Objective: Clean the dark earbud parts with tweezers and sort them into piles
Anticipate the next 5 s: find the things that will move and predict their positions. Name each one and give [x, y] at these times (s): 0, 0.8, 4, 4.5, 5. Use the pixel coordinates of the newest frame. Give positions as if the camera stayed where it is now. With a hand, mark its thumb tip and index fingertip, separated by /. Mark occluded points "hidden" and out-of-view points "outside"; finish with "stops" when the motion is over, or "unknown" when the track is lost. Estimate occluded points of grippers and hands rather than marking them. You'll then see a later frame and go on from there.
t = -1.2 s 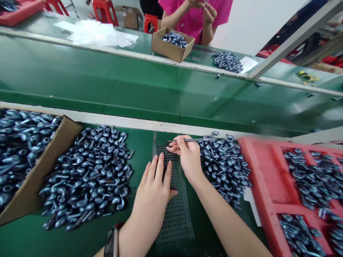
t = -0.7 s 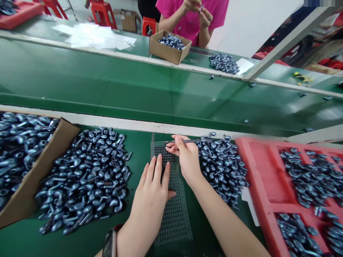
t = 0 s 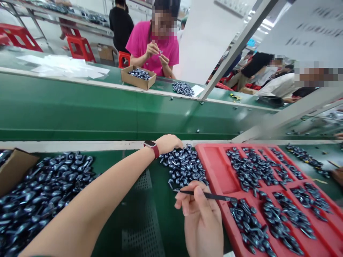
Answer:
black tweezers: [208, 196] [180, 204] hidden [160, 201] [158, 153]
dark blue earbud shell: hidden [134, 205] [118, 212] [117, 211] hidden
left hand: [184, 147]/[186, 144] [138, 207]/[142, 193] [122, 214]/[121, 205] [114, 218]/[111, 209] [89, 196]/[88, 176]
right hand: [197, 183]/[188, 185] [169, 195]/[160, 198] unknown

